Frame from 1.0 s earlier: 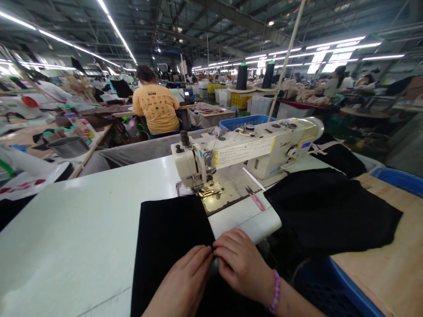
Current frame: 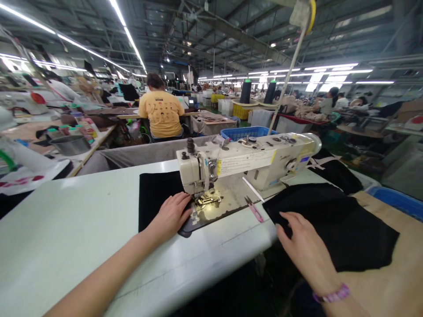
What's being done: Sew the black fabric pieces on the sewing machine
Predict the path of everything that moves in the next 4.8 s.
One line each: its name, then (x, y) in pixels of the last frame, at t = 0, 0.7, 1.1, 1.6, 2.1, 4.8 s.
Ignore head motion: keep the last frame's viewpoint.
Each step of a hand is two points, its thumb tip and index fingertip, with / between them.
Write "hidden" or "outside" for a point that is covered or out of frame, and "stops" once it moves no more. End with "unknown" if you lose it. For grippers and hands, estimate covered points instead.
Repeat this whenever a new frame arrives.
black fabric piece: (159, 195) (134, 201) stops
black fabric piece: (334, 222) (323, 236) outside (210, 214) hidden (189, 312)
left hand: (192, 208)/(194, 199) (178, 229)/(185, 222) (223, 277)/(212, 278) (132, 205)/(124, 196) unknown
right hand: (280, 225)/(278, 216) (355, 211)/(357, 215) (252, 302)/(239, 242) (243, 168)/(248, 170) (304, 254)/(299, 252) (230, 256)/(236, 266)

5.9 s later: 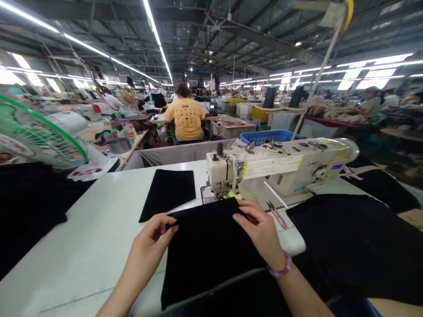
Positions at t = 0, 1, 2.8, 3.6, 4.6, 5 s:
black fabric piece: (208, 247) (208, 251) (187, 263) (202, 250) (198, 218) (191, 194)
left hand: (178, 225)/(175, 225) (168, 225)/(166, 221) (187, 204)/(182, 202) (216, 199)/(214, 198) (225, 243)/(232, 237) (217, 211)/(221, 210)
right hand: (234, 214)/(232, 215) (251, 213)/(250, 208) (240, 264)/(241, 254) (248, 266)/(238, 269) (267, 233)/(260, 231) (313, 229)/(310, 228)

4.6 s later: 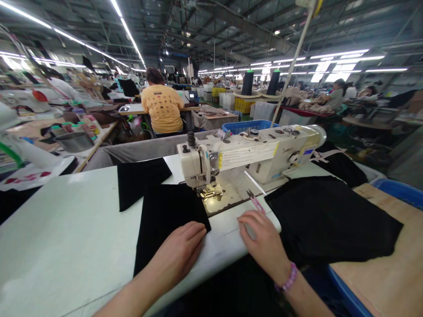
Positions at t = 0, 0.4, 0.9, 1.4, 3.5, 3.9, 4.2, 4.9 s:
black fabric piece: (169, 220) (162, 194) (157, 191) (148, 183) stops
black fabric piece: (330, 218) (330, 218) (337, 220) hidden (176, 289) (174, 276) (156, 283) (157, 300)
left hand: (202, 241)/(210, 234) (194, 209)/(200, 207) (188, 204)/(190, 192) (199, 234)/(207, 227) (130, 263)/(131, 262) (137, 244)/(138, 244) (129, 257)/(131, 243) (134, 246)/(139, 243)
right hand: (244, 225)/(238, 224) (287, 214)/(285, 213) (302, 209)/(302, 210) unknown

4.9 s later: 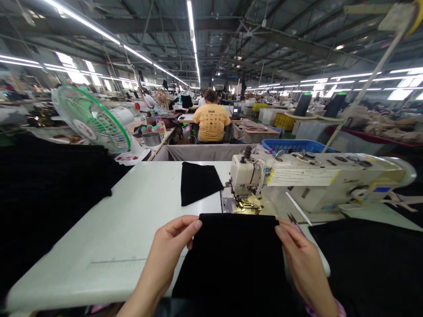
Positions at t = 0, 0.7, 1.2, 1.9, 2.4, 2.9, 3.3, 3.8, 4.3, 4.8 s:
black fabric piece: (235, 262) (234, 263) (237, 253) (209, 244) (217, 243) (219, 240) (218, 225) (213, 197) (210, 184) (201, 213)
left hand: (202, 222)/(200, 222) (201, 222)/(194, 225) (193, 215)/(184, 218) (227, 200)/(227, 201) (236, 201)/(234, 199) (237, 199)/(235, 194) (243, 268)/(257, 264) (238, 221)/(244, 221) (234, 201)/(236, 199) (225, 195)/(225, 187)
right hand: (275, 228)/(272, 222) (278, 228)/(276, 222) (274, 220)/(274, 220) (249, 278)/(247, 274) (262, 272)/(253, 269) (261, 269)/(251, 268) (259, 262)/(250, 261) (248, 223)/(241, 220) (252, 233)/(246, 228) (226, 226)/(227, 213)

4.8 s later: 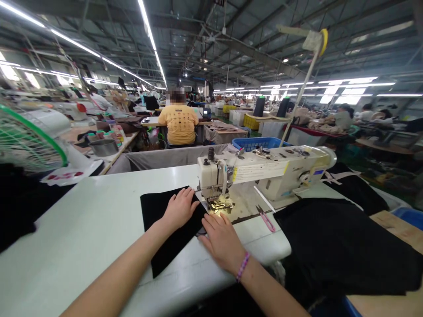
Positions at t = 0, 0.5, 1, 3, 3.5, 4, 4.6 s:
black fabric piece: (171, 226) (173, 207) (173, 185) hidden hidden hidden hidden
black fabric piece: (347, 242) (347, 242) (354, 234) (177, 292) (177, 238) (182, 254) (182, 265)
left hand: (196, 201)/(196, 193) (200, 185)/(197, 181) (184, 205)/(182, 202) unknown
right hand: (198, 235)/(198, 221) (231, 228)/(228, 221) (292, 223)/(296, 228) outside (200, 214)/(202, 221) (211, 225)/(212, 227) (235, 223)/(232, 217)

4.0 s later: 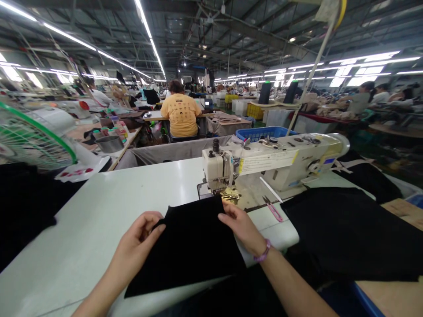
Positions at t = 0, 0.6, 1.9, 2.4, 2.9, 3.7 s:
black fabric piece: (192, 245) (194, 257) (223, 258) (191, 260) (203, 245) (198, 218)
left hand: (165, 225)/(159, 226) (154, 227)/(157, 227) unknown
right hand: (218, 216)/(219, 218) (242, 214)/(239, 209) (246, 211)/(248, 210) (230, 273)/(227, 275) (244, 261)/(236, 264) (235, 244)/(226, 242)

